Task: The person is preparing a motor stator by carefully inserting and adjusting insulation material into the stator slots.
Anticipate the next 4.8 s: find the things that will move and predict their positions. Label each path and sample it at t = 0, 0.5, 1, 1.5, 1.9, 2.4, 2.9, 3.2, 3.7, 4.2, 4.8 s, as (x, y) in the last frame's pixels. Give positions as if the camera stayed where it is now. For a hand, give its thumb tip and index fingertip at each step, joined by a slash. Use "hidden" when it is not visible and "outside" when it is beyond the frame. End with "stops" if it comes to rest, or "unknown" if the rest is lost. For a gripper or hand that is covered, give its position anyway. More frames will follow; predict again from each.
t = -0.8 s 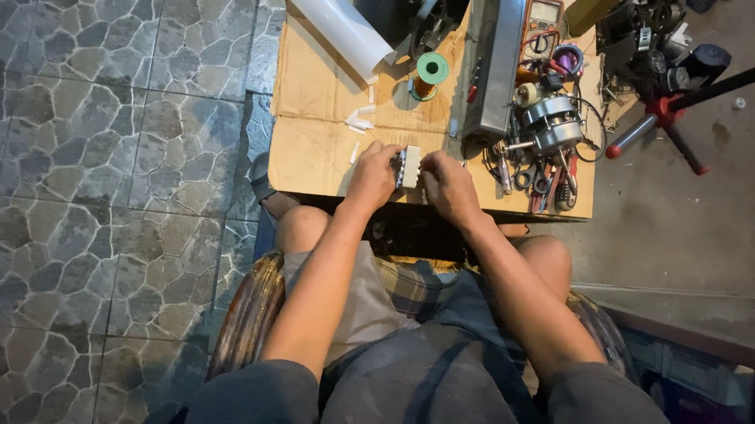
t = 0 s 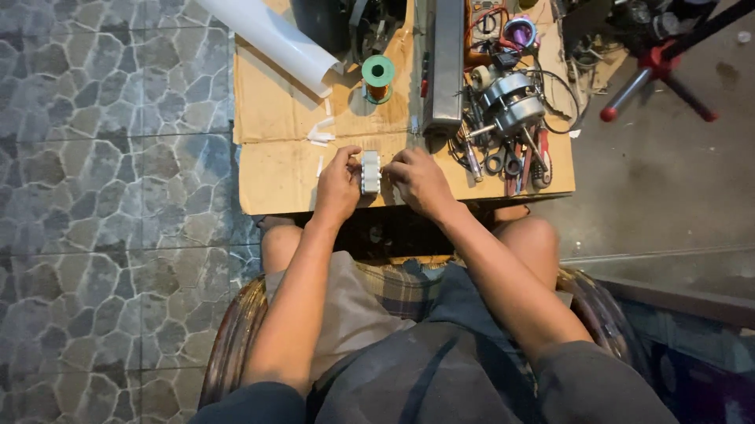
small white insulation strip: (326, 121) (326, 121) (326, 121) (326, 121) (326, 121) (326, 121) (326, 121) (326, 121) (345, 119) (392, 170) (390, 175)
left hand: (353, 175)/(358, 151) (356, 178)/(363, 156) (354, 177)/(364, 163) (381, 196)/(372, 161) (391, 165)/(379, 170) (379, 175)/(374, 192) (377, 182)/(368, 196) stops
right hand: (393, 180)/(391, 179) (401, 179)/(394, 177) (407, 180)/(399, 181) (407, 181)/(396, 177) (405, 180)/(395, 175) (401, 175)/(395, 165) (397, 127)/(388, 120) (344, 131)/(333, 126) (351, 116)/(351, 112) (401, 178)/(398, 171) (400, 179)/(398, 175)

